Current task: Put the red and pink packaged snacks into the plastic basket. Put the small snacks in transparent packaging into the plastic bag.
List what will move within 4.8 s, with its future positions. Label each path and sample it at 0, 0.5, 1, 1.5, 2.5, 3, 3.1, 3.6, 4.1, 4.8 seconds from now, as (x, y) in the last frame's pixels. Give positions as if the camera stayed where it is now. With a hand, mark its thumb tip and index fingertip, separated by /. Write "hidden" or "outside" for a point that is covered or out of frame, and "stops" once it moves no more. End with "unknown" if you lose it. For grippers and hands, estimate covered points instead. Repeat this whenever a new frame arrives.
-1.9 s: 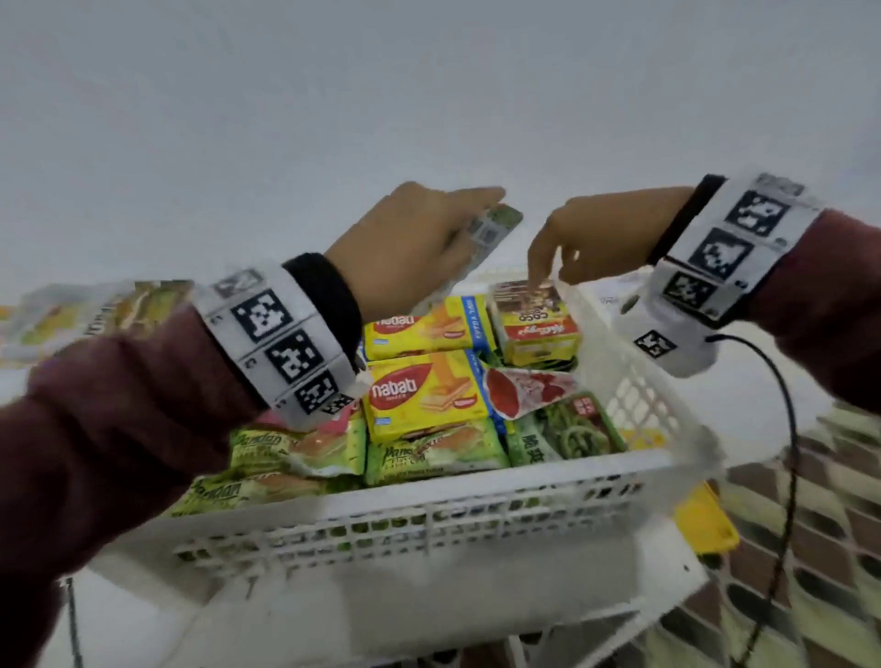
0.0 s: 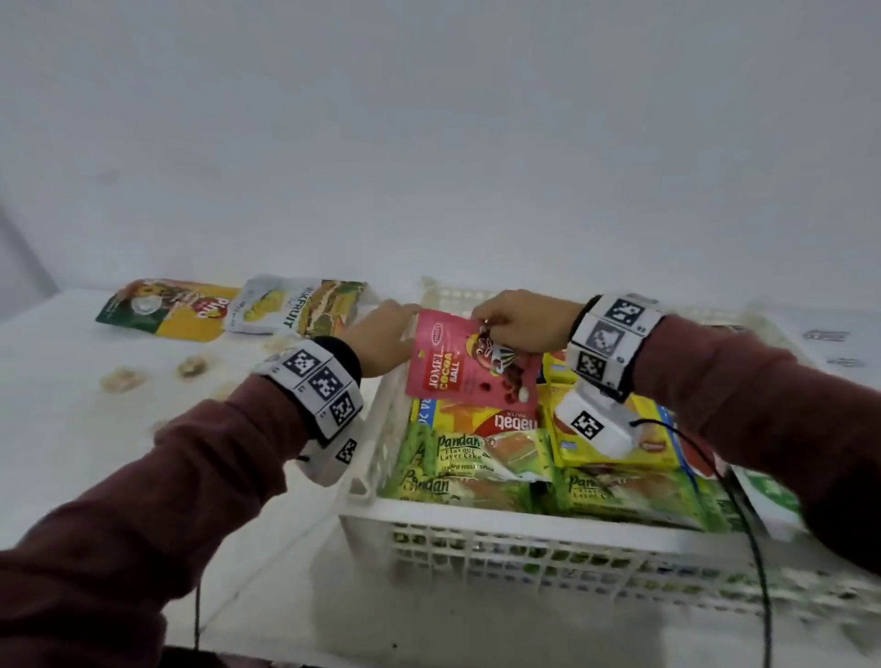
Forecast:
pink snack packet: (474, 364) (462, 404) (454, 393) (472, 398) stops
bunch of small clear-wrapped snacks: (200, 386) (200, 386) (200, 386) (200, 386) (220, 390) (204, 394) (203, 396) (188, 393) (222, 396) (209, 388)
left hand: (428, 340)/(428, 309) (418, 334)/(416, 306) (421, 337)/(412, 313) (311, 331)/(322, 302) (135, 434)/(158, 352) (184, 448)/(225, 366) (194, 447)/(232, 371) (188, 428)/(244, 342) (231, 454)/(291, 364) (268, 356)/(286, 320)
right hand: (490, 329)/(473, 338) (485, 405)/(466, 393) (430, 460)/(426, 429) (410, 341)/(391, 324) (229, 385)/(264, 330) (235, 415)/(256, 358) (247, 413)/(263, 362) (264, 393)/(339, 314) (278, 451)/(352, 372) (307, 361)/(345, 311)

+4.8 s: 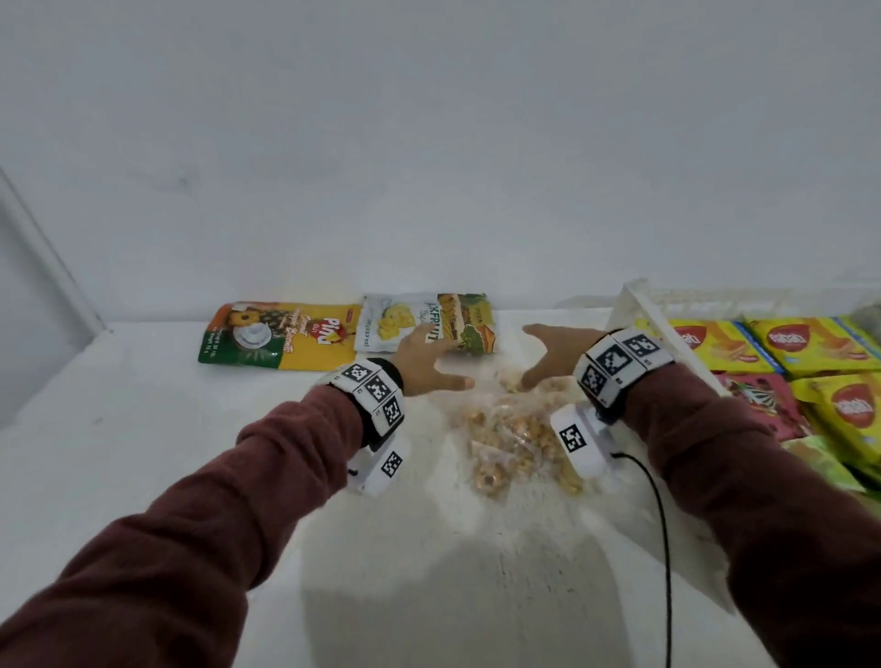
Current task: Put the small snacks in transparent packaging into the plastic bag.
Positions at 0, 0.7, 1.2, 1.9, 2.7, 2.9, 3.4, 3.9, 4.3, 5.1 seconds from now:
jackfruit chips pouch: (427, 321) (429, 323) (415, 312) (332, 462) (283, 443) (243, 411) (172, 377) (204, 375) (292, 450) (279, 464)
clear plastic bag: hidden hidden hidden hidden hidden (311, 383) (339, 419) (358, 436) (447, 397) (472, 394)
left hand: (470, 383)/(456, 339) (367, 357)/(392, 330) (348, 361)/(363, 318) (312, 571)/(339, 425) (274, 490)/(311, 378) (216, 461)/(243, 361) (196, 426)/(196, 325) (242, 414)/(250, 320) (297, 500)/(350, 406) (349, 462)/(358, 424)
right hand: (519, 383)/(528, 323) (469, 337)/(487, 343) (478, 326)/(499, 316) (399, 486)/(402, 507) (341, 438)/(314, 419) (348, 376)/(337, 361) (389, 395)/(394, 413) (383, 398)/(375, 406) (452, 348)/(450, 350) (490, 338)/(497, 316)

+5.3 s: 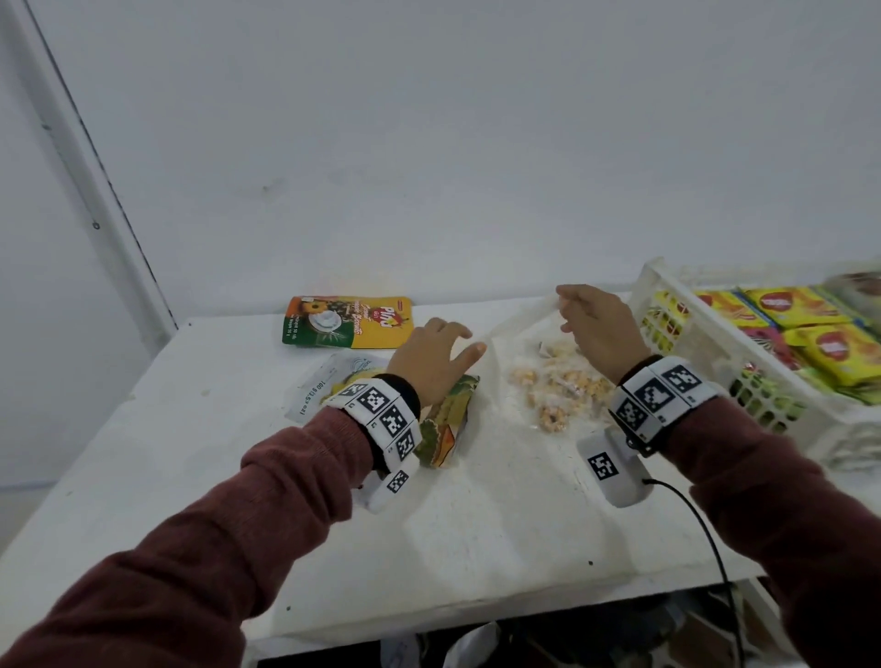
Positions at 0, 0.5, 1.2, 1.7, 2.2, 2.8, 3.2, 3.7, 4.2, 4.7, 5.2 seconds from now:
clear plastic bag: (537, 351) (544, 372) (570, 350) (540, 332) (532, 342) (539, 351) (536, 346) (543, 336) (529, 326) (511, 327) (509, 335)
small clear-wrapped snack: hidden hidden hidden (541, 404) (555, 300) (545, 318) (539, 352) (549, 341) (528, 347) (508, 349) (508, 353)
left hand: (481, 342)/(470, 333) (555, 335)/(542, 348) (551, 308)/(561, 314) (528, 325)/(526, 297) (522, 326)/(516, 301) (530, 324)/(537, 305) (512, 315)/(522, 313) (513, 306)/(514, 299) (510, 289)/(512, 284) (499, 290)/(498, 279) (504, 307)/(500, 287)
right hand: (565, 299)/(554, 285) (546, 325)/(553, 306) (597, 316)/(566, 302) (566, 438)/(539, 410) (563, 303)/(541, 293) (551, 314)/(545, 309) (548, 318)/(523, 296) (568, 303)/(558, 299) (570, 389)/(541, 369) (531, 394)/(537, 383) (551, 326)/(537, 322)

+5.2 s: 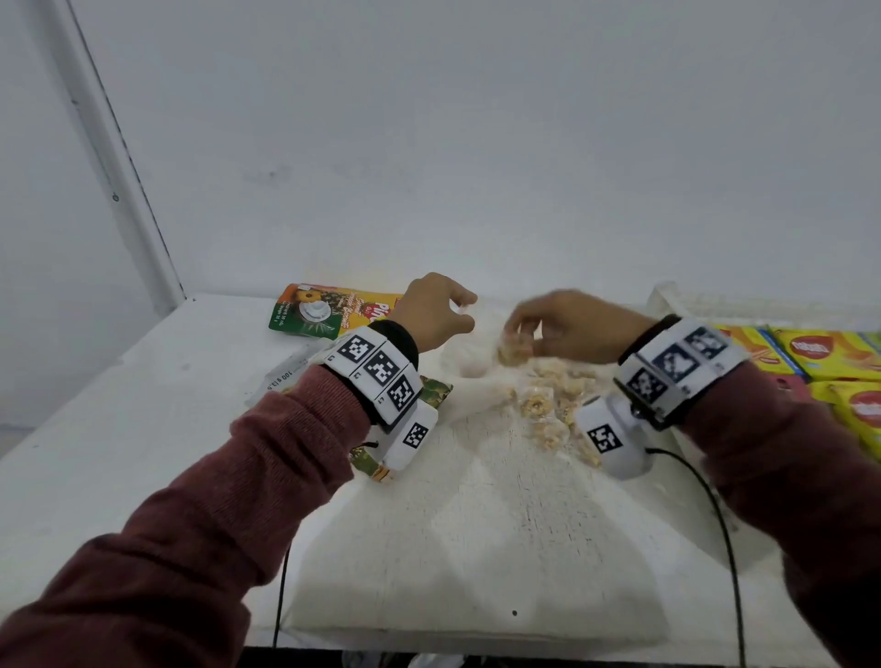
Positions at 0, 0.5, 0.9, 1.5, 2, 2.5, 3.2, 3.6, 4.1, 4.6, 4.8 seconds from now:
clear plastic bag: (475, 347) (486, 349) (487, 356) (482, 345) (476, 356) (468, 351) (475, 361) (486, 378) (480, 380) (483, 380) (483, 354)
small clear-wrapped snack: (472, 366) (484, 371) (484, 373) (477, 361) (473, 377) (464, 369) (469, 378) (483, 394) (476, 396) (483, 387) hidden
small clear-wrapped snack: (515, 347) (498, 330) (502, 293) (482, 371) hidden hidden hidden hidden hidden (482, 413) (479, 403)
small clear-wrapped snack: hidden hidden hidden hidden hidden (511, 396) (509, 280) (520, 314) (498, 330) (500, 355) (500, 335)
left hand: (471, 317)/(474, 295) (481, 317)/(486, 297) (477, 317)/(481, 303) (466, 310)/(472, 284) (459, 308)/(460, 319) (451, 311)/(456, 313) (464, 325)/(469, 314) (478, 337)/(485, 321) (468, 341)/(472, 329) (497, 335)/(480, 301) (501, 385)/(477, 324)
right hand: (514, 344)/(503, 337) (494, 306)/(490, 288) (493, 284)/(484, 261) (498, 302)/(480, 283) (534, 418)/(519, 387) (507, 404)/(497, 374) (512, 271)/(504, 269) (491, 329)/(496, 311) (481, 339)/(482, 322) (493, 334)/(495, 331) (501, 308)/(491, 307)

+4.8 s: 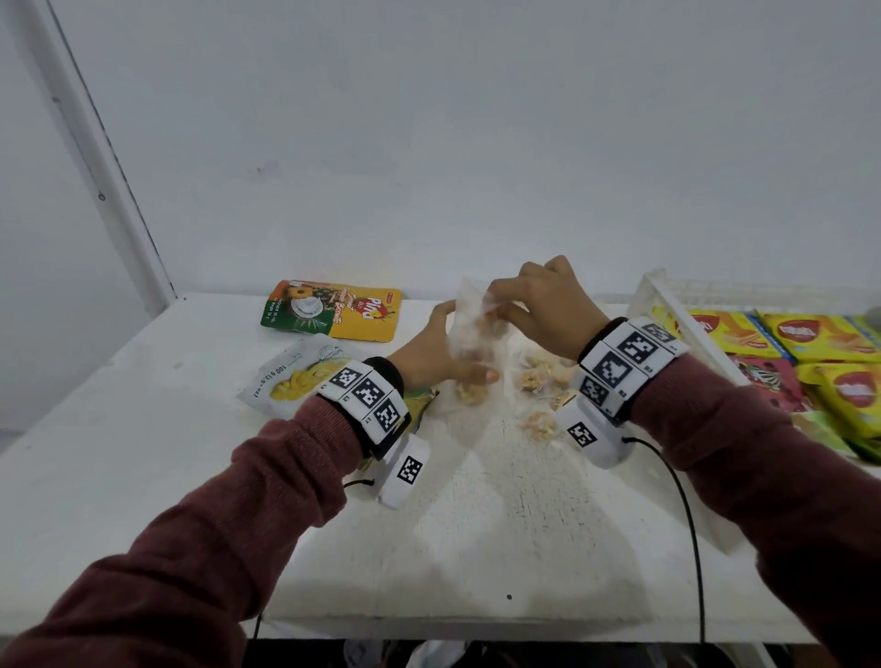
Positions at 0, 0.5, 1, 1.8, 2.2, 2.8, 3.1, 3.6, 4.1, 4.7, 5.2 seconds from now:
clear plastic bag: (474, 344) (471, 328) (466, 320) (472, 337) (470, 351) (470, 385) (459, 382) (452, 390) (460, 404) (517, 412) (640, 482)
small clear-wrapped snack: hidden hidden hidden hidden (450, 368) (453, 398) (439, 392) (430, 399) (437, 417) (489, 426) hidden
small clear-wrapped snack: (471, 393) (459, 381) (456, 372) (463, 377) (450, 397) (452, 429) (436, 416) (427, 425) (433, 444) (487, 457) hidden
small clear-wrapped snack: (490, 325) (496, 320) (489, 322) (477, 326) (504, 339) (500, 377) (486, 377) (476, 388) (480, 402) (534, 410) hidden
left hand: (493, 374)/(468, 315) (482, 375)/(479, 352) (484, 344)/(475, 340) (481, 343)/(480, 331) (480, 315)/(473, 331) (469, 311)/(470, 322) (462, 325)/(455, 335) (455, 331)/(439, 343) (464, 337)/(448, 352) (499, 338)/(484, 357) (603, 419)/(614, 435)
right hand: (490, 298)/(481, 297) (489, 312)/(492, 282) (476, 304)/(485, 292) (488, 315)/(489, 305) (483, 309)/(491, 305) (474, 317)/(476, 322) (465, 333)/(467, 334) (473, 342)/(476, 349) (489, 360)/(494, 372) (577, 377)/(578, 382) (683, 412)/(677, 409)

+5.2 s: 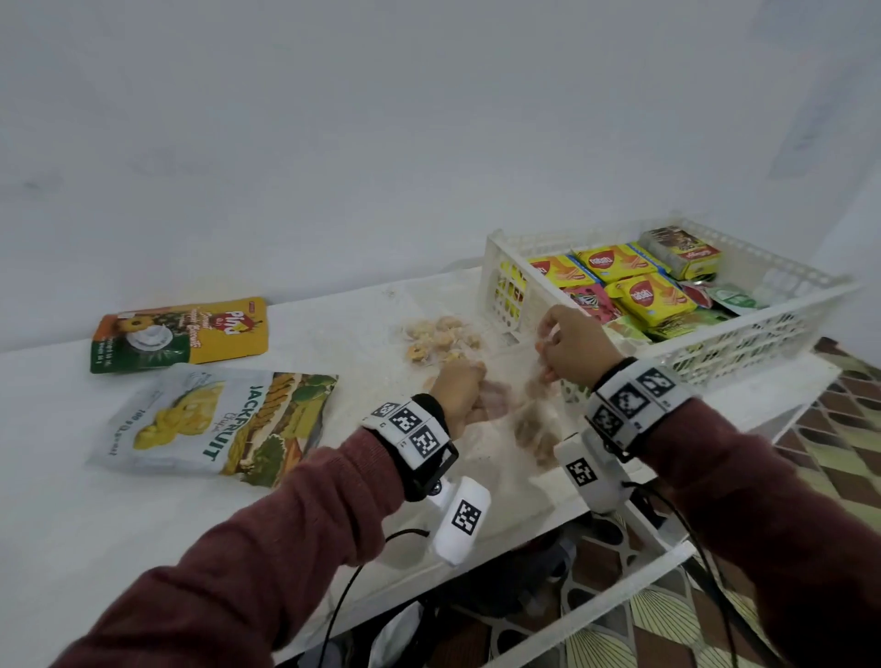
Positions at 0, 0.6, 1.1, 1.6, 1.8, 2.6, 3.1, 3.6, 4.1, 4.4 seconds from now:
jackfruit chips pouch: (220, 423) (220, 423) (220, 423) (206, 417) (229, 418) (242, 413) (227, 396) (200, 418) (158, 429) (158, 429)
clear plastic bag: hidden hidden hidden hidden hidden (294, 398) (310, 422) (334, 408) (332, 356) (342, 366)
left hand: (484, 365)/(496, 375) (503, 375)/(480, 357) (530, 447)/(506, 388) (344, 403)/(323, 375) (321, 450)/(301, 417) (259, 410)/(248, 417) (233, 391)/(228, 399) (271, 439)/(260, 450) (329, 337)/(316, 341) (323, 341)/(317, 355)
right hand: (540, 341)/(536, 339) (531, 399)/(537, 357) (526, 424)/(524, 399) (390, 417)/(358, 398) (349, 435)/(319, 416) (306, 384)/(297, 374) (321, 422)/(299, 422) (333, 407)/(330, 386) (328, 318)/(313, 322) (332, 314)/(343, 290)

